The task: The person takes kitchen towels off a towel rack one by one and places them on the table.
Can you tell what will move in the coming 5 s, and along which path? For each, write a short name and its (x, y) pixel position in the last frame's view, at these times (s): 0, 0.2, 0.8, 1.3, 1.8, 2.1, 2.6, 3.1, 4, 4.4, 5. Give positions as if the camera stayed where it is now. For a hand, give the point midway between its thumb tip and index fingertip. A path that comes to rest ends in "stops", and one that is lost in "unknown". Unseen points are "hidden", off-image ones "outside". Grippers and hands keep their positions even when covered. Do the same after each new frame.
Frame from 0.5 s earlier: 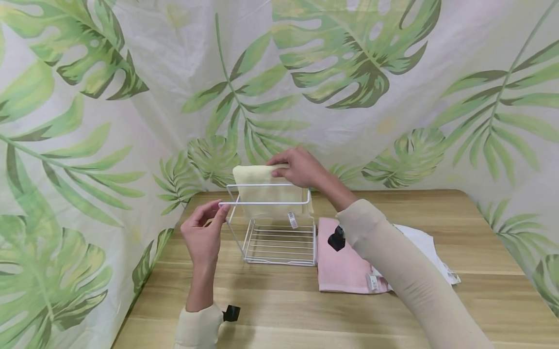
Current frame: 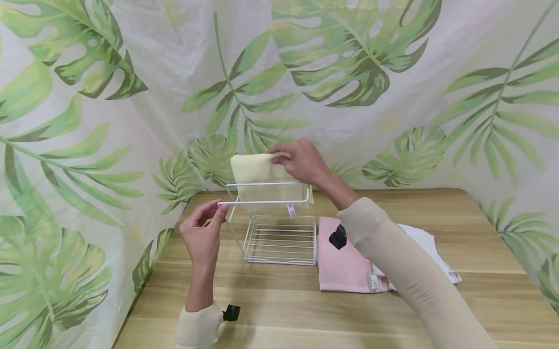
yellow towel: (269, 181) (268, 176) (268, 161) (267, 147) (280, 138) (298, 138) (328, 138) (360, 144) (420, 177) (449, 200) (481, 236)
right hand: (259, 158) (259, 151) (259, 134) (258, 113) (274, 102) (292, 102) (325, 102) (359, 108) (419, 140) (446, 164) (478, 197)

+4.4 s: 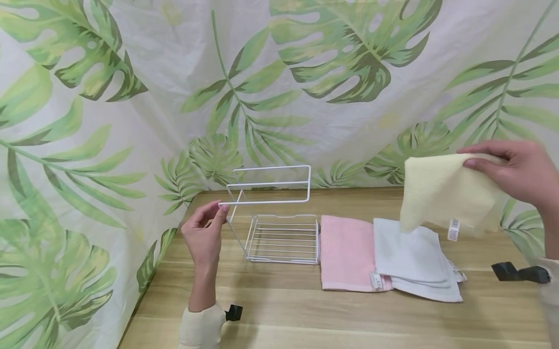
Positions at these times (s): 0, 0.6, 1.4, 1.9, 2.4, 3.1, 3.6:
yellow towel: (452, 194) (485, 230) hidden hidden hidden (477, 260) (471, 260)
right hand: (449, 159) (482, 191) unknown

